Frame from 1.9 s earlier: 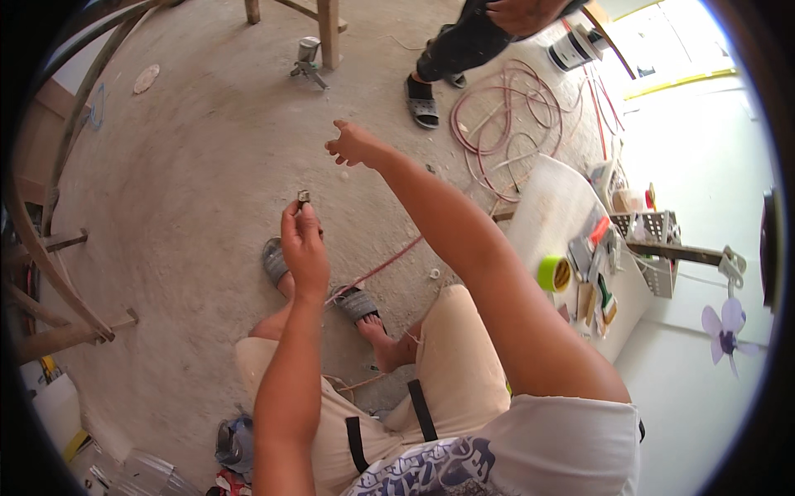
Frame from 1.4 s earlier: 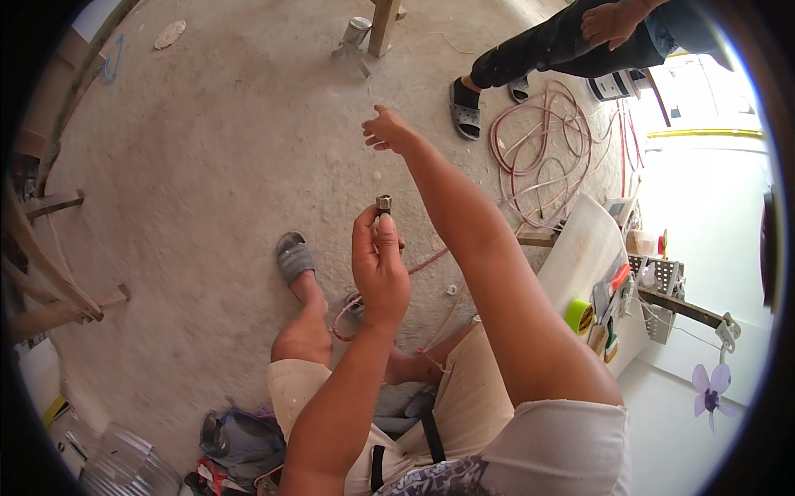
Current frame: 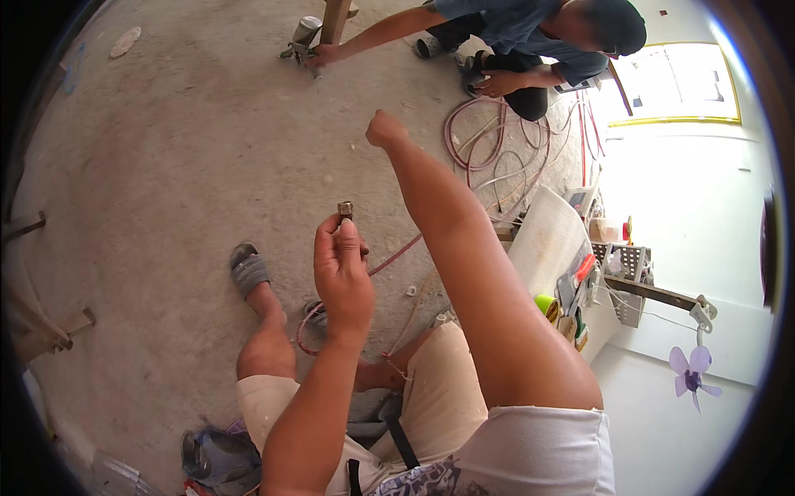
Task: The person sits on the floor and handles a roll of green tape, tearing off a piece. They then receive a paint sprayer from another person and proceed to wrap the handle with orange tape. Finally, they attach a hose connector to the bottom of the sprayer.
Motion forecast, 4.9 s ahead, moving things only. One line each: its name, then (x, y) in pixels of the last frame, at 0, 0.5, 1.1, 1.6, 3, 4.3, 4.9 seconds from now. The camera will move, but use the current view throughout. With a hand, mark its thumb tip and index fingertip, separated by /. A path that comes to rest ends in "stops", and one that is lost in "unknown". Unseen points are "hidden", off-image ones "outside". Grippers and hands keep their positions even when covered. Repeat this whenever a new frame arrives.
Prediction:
silver paint spray gun: (302, 42) (302, 42) (302, 42) (302, 42) (442, 91) (703, 214) (513, 309)
red air hose with metal connector: (345, 211) (347, 209) (344, 208) (346, 208) (349, 237) outside outside
left hand: (347, 225)/(353, 217) (344, 223)/(353, 216) (339, 222)/(347, 216) (341, 222)/(349, 216) (364, 234)/(359, 224) outside outside
right hand: (377, 128)/(380, 116) (395, 138)/(398, 129) (400, 146)/(402, 140) (405, 153)/(411, 146) (465, 121)/(457, 103) unknown

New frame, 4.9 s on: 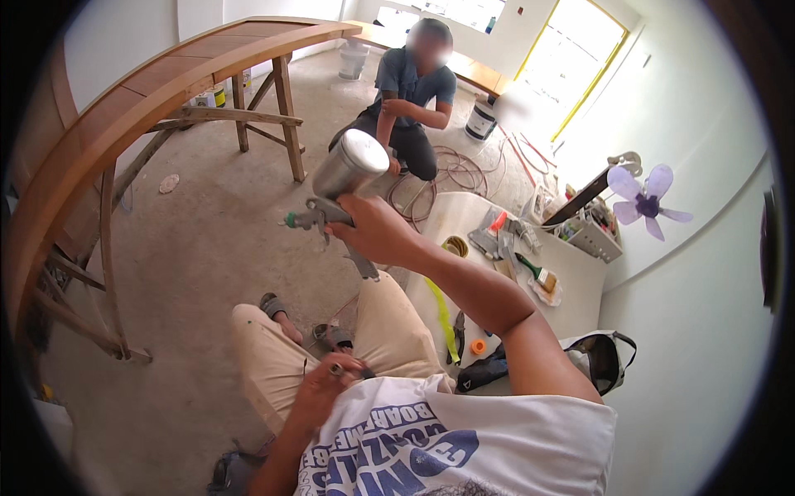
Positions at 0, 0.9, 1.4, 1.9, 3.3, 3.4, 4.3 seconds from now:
silver paint spray gun: (340, 198) (346, 260) (316, 291) (300, 313) (344, 259) (344, 257) (357, 254)
red air hose with metal connector: (335, 370) (399, 360) stops
left hand: (354, 378)/(358, 370) (349, 276)/(309, 226) (324, 284)/(294, 260) (307, 303)/(272, 278) (352, 254)/(331, 232) (355, 252)/(336, 230) (273, 239)/(268, 241)
right hand: (330, 230)/(347, 222) (344, 304)/(350, 294) (344, 269)/(340, 274) (436, 236)/(435, 234) (358, 299)/(359, 294) (357, 296)/(359, 290) (363, 288)/(364, 283)

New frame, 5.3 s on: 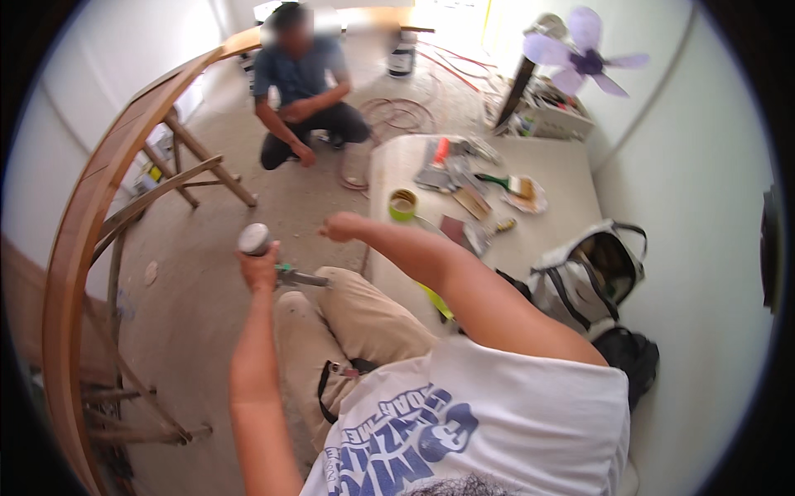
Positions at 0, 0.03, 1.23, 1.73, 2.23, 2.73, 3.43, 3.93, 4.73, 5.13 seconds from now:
silver paint spray gun: (271, 258) (259, 269) (257, 278) (249, 289) (248, 285) (249, 285) (263, 274) (261, 268) (250, 272) (244, 275)
right hand: (310, 252)/(310, 246) (318, 247)/(317, 241) (333, 229)/(336, 229) (322, 237)/(325, 238) unknown

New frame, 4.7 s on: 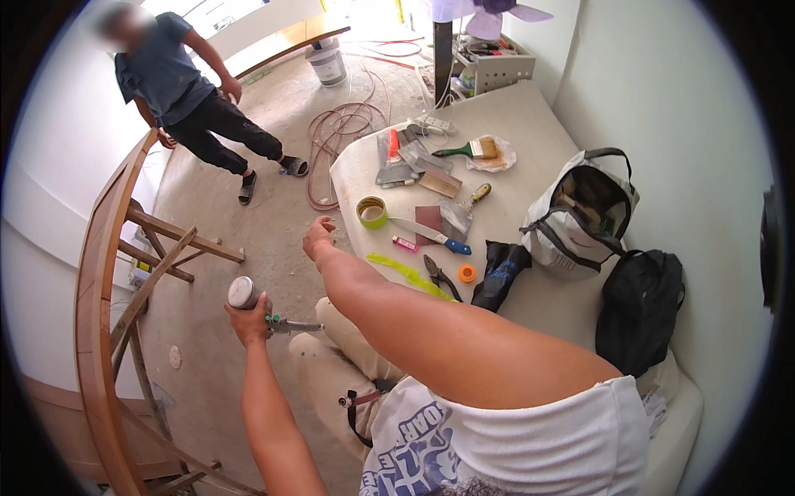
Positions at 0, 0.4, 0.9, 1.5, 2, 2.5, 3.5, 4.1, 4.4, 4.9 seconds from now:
left hand: (266, 295)/(236, 297) (260, 298)/(229, 302) (261, 303)/(231, 306) (262, 302)/(233, 312) (263, 303)/(234, 313) (265, 299)/(242, 305) (402, 319)/(414, 296) (408, 308)/(417, 295) (421, 306)/(424, 298) (419, 296)/(423, 293)
right hand: (320, 240)/(324, 237) (321, 241)/(326, 239) (325, 247)/(330, 245) (295, 297)/(301, 293) (296, 332)/(296, 326) (295, 329)/(298, 324) unknown

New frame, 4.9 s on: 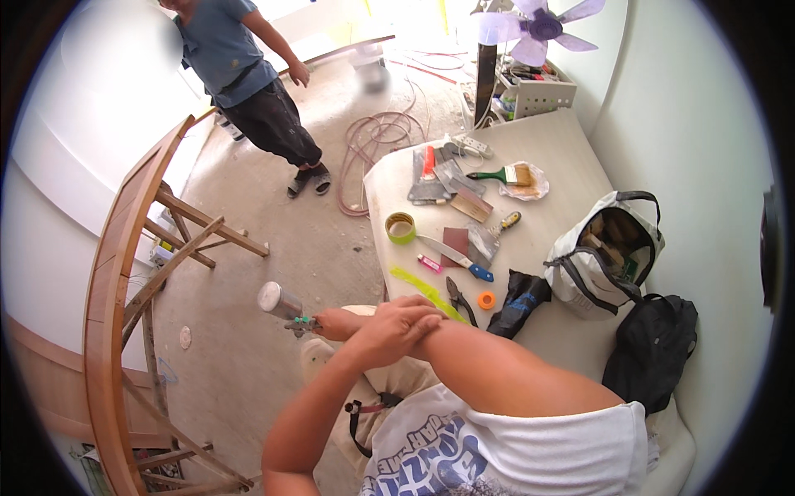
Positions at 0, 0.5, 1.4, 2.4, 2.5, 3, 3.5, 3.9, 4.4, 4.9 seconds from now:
silver paint spray gun: hidden hidden hidden (292, 311) (291, 316) (294, 353) (275, 390) (257, 412) (249, 430) (279, 402)
red air hose with metal connector: (352, 407) (352, 407) (352, 407) (352, 407) (352, 407) (352, 407) (352, 407) (341, 390) (364, 440) (370, 424)
left hand: (437, 322)/(442, 319) (432, 332)/(439, 329) (455, 333)/(458, 327) (288, 334)/(291, 324) (285, 349)/(280, 344) (296, 350)/(272, 347) (269, 375)/(245, 379) (246, 398)/(227, 401) (233, 420)/(217, 420) (264, 393)/(248, 395)

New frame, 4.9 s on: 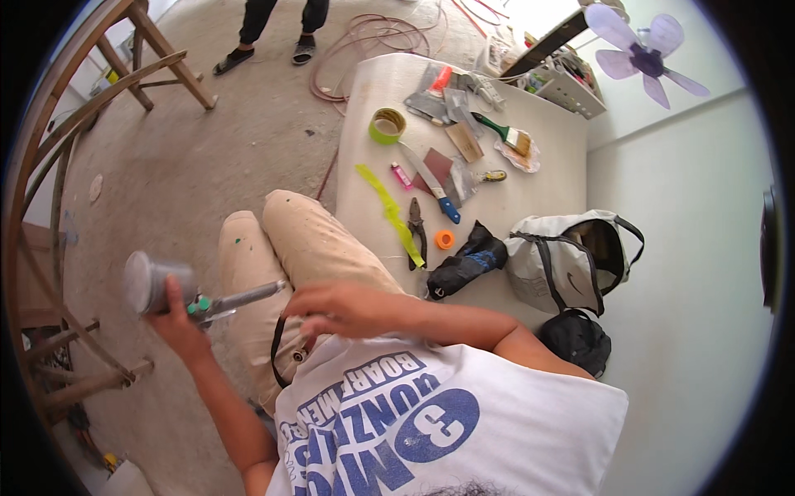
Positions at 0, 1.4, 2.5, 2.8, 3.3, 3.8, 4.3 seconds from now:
silver paint spray gun: (184, 295) (170, 281) (234, 274) (244, 289) (255, 286) (255, 278) (257, 275)
small orange tape spool: (443, 239) (443, 239) (443, 239) (443, 239) (435, 231) (339, 240) (292, 245)
left hand: (168, 280)/(147, 278) (153, 262)/(130, 267) (240, 259)/(188, 258) (246, 272)/(194, 266) (254, 298)/(190, 258) (239, 293)/(211, 235) (244, 294)/(236, 237)
right hand: (306, 325)/(291, 312) (294, 257)/(295, 258) (306, 296)/(293, 276) (335, 263)/(329, 248) (427, 238)/(434, 224) (336, 259)/(331, 230) (287, 265)/(285, 237)

